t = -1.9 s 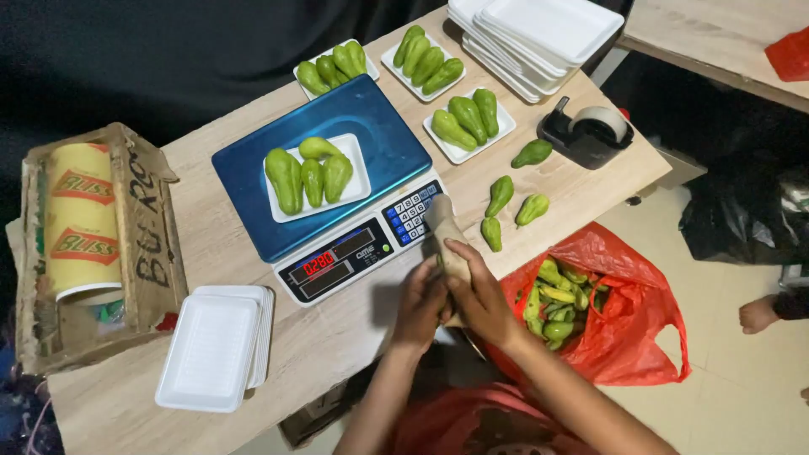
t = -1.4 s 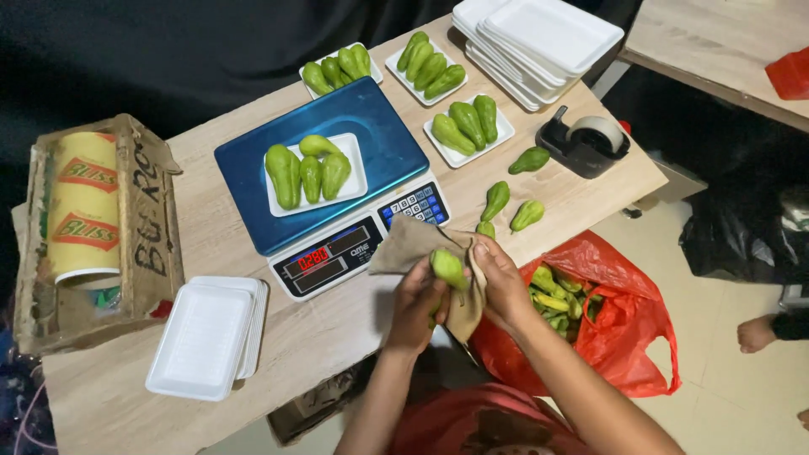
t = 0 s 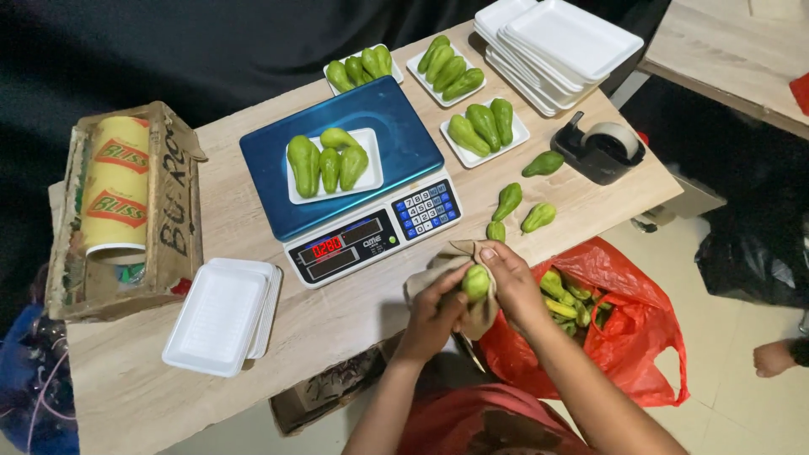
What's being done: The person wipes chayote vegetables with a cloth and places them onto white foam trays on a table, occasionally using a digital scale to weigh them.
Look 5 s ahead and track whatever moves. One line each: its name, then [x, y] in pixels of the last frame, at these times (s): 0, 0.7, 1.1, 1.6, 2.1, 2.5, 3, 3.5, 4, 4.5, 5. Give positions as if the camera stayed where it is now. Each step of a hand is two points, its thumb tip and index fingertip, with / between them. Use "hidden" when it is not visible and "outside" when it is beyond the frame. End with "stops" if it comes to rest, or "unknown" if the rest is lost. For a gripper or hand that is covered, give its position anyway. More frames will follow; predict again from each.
beige wiping cloth: [458, 281] [458, 275] [448, 286] [468, 309] [460, 344] [467, 349] [479, 349] [471, 340] [460, 265] [456, 306] [445, 268]
pear-shaped green chayote: [475, 282] [467, 284] [462, 288] [435, 287] [427, 281] [320, 208] [326, 155] [317, 162] stops
small green chayote: [450, 304] [442, 294] [440, 296] [424, 318] [421, 318] [322, 243] [328, 230] [333, 216] [458, 289] [401, 268] [347, 247]
left hand: [466, 294]/[473, 262] [469, 291]/[463, 268] [466, 291]/[457, 265] [415, 286]/[436, 264] [414, 282]/[420, 271] [318, 216]/[305, 197] [334, 157]/[313, 143] [344, 222]/[339, 192] [461, 303]/[450, 269] [465, 309]/[466, 291] [374, 235]/[370, 233]
right hand: [484, 251]/[470, 245] [481, 247]/[466, 261] [473, 264]/[458, 281] [481, 262]/[467, 267] [455, 305]/[450, 299] [462, 315]/[461, 308] [487, 317]/[483, 318] [481, 309]/[478, 308] [484, 274]/[472, 267] [461, 281]/[448, 287] [476, 244]/[470, 243]

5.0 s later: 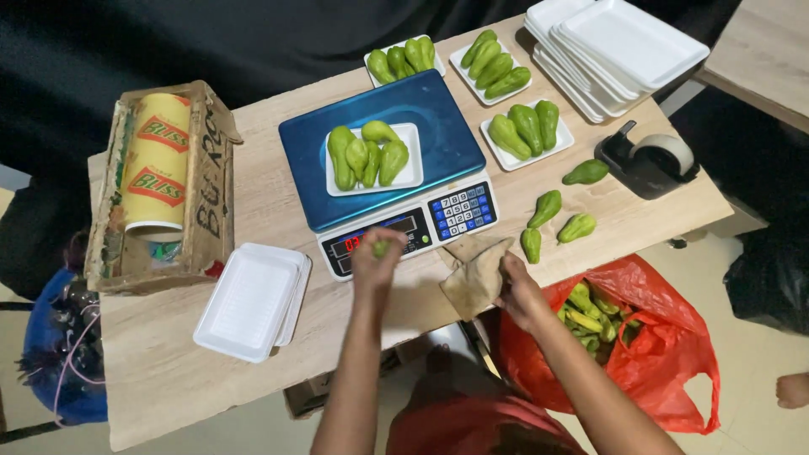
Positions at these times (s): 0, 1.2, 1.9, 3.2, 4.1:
pear-shaped green chayote: [356, 157] [370, 157] [372, 167] [324, 105] [320, 95]
small green chayote: [380, 248] hidden [314, 179] hidden [362, 188]
white foam tray of chayotes: [373, 159] [373, 159] [369, 164] [321, 101] [321, 94]
left hand: [408, 238]/[404, 235] [380, 167]/[361, 144] [331, 159]/[322, 170] [284, 106]/[291, 119] [357, 151]/[375, 156]
right hand: [509, 254]/[501, 251] [502, 257]/[520, 230] [403, 162]/[419, 143] [336, 80]/[345, 76] [455, 210]/[446, 213]

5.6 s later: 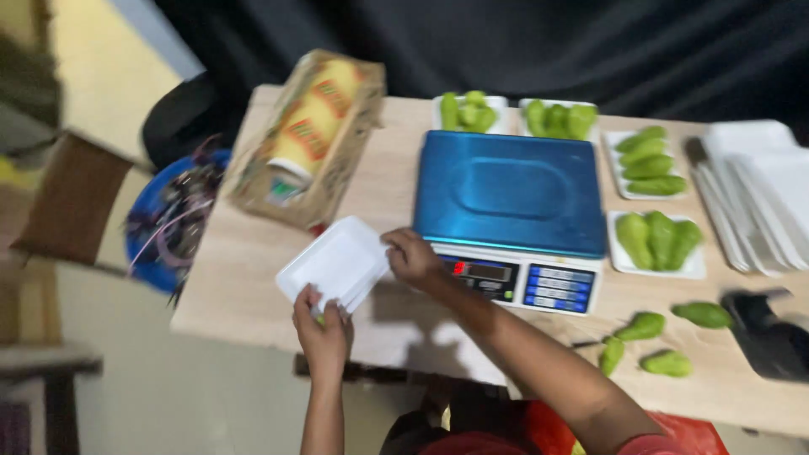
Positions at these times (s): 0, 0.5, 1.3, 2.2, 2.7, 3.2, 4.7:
beige wiping cloth: [575, 335] [575, 335] [575, 335] [575, 335] [575, 335] [563, 380] outside
small green chayote: [320, 318] [298, 312] [358, 239] [464, 189] [470, 180] [479, 197] [479, 197]
pale green chayote: [666, 364] [666, 364] [666, 364] [666, 364] [666, 364] [666, 364] [696, 430]
white foam tray: [334, 263] [337, 262] [474, 186] [502, 193] stops
left hand: [329, 305]/[308, 288] [309, 304]/[306, 304] [374, 241]/[357, 223] [458, 169]/[454, 156] [467, 185]/[462, 172] [571, 367]/[572, 326] outside/[711, 423]
right hand: [391, 251]/[382, 240] [380, 248]/[375, 235] [519, 202]/[520, 191] [637, 323]/[641, 313] [613, 387]/[614, 377] [554, 417]/[550, 405] outside/[671, 452]

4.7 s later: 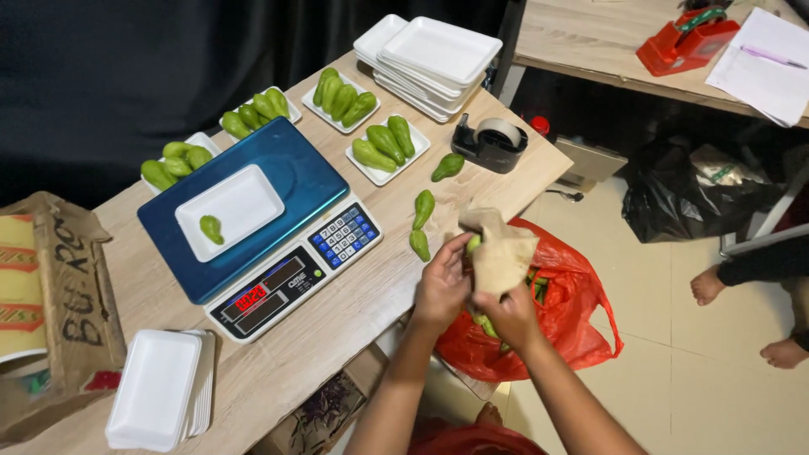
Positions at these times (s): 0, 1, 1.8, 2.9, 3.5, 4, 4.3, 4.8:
beige wiping cloth: [499, 250] [471, 269] [427, 285] [463, 284] [408, 243] [362, 253] [366, 258] [363, 276]
small green chayote: [211, 229] [211, 229] [211, 229] hidden [292, 252] [346, 277] [341, 278] [340, 274]
pale green chayote: [474, 245] [447, 282] [350, 287] [235, 206] stops
left hand: [485, 276]/[470, 234] [461, 298]/[444, 272] [357, 302]/[349, 273] [222, 213]/[203, 204] [299, 264]/[304, 224] [365, 292]/[351, 266] [353, 292]/[339, 267] [349, 285]/[339, 270]
right hand: [474, 300]/[485, 271] [472, 262]/[454, 279] [422, 274]/[421, 287] [469, 264]/[460, 266] [412, 249]/[403, 257] [351, 234]/[344, 235] [350, 253]/[349, 240] [358, 251]/[339, 255]

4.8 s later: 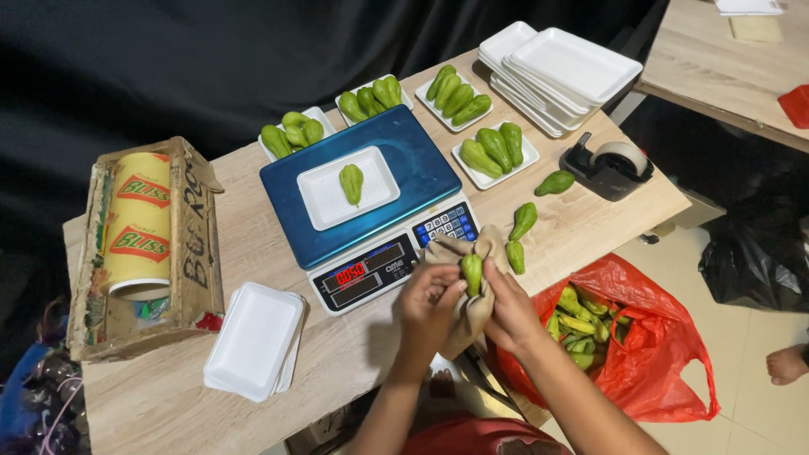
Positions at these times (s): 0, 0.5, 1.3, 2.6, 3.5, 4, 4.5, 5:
beige wiping cloth: [475, 278] [475, 283] [523, 309] [675, 337] [685, 315] [664, 292] [626, 287] [569, 327]
small green chayote: [471, 272] [469, 297] [332, 196] [328, 204] stops
long green chayote: [523, 220] [523, 220] [523, 220] [528, 210] [624, 281] [638, 309] [635, 314] [556, 286]
left hand: [466, 284]/[458, 267] [476, 313]/[463, 283] [329, 189]/[326, 207] [523, 221]/[518, 216] [605, 296]/[610, 243] [623, 340]/[620, 285] [635, 341]/[626, 297] [553, 306]/[539, 283]
right hand: [484, 252]/[460, 253] [483, 269]/[476, 269] [537, 283]/[539, 259] [718, 348]/[679, 329] [726, 334]/[690, 295] [624, 337]/[627, 339] [638, 260]/[609, 253] [563, 303]/[539, 282]

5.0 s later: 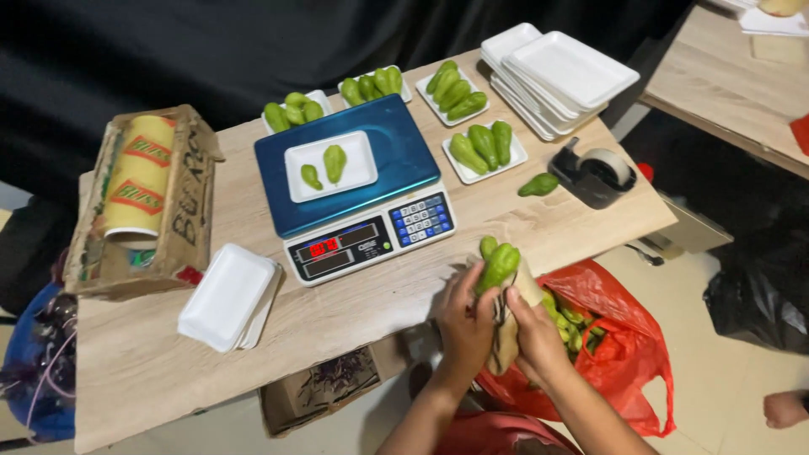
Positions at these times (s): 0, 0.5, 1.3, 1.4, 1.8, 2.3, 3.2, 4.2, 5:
beige wiping cloth: [513, 313] [476, 332] [530, 327] [556, 319] [699, 343] [722, 424] [683, 387] [569, 290] [520, 291]
long green chayote: [498, 268] [337, 152] [361, 154] stops
large green chayote: hidden hidden hidden hidden hidden hidden [575, 345] [552, 332] hidden
left hand: [491, 286]/[481, 263] [345, 167]/[319, 149] [381, 171]/[358, 146] [400, 186]/[385, 164] [533, 337]/[531, 340] [516, 381]/[510, 383] [582, 371]/[566, 341] [559, 323]/[553, 295] [484, 281]/[505, 275]
right hand: [509, 288]/[494, 269] [475, 306]/[463, 301] [550, 318]/[517, 275] [597, 324]/[565, 305] [760, 377]/[725, 335] [787, 441]/[735, 430] [737, 389]/[702, 396] [544, 305]/[545, 292] [485, 310]/[485, 277]

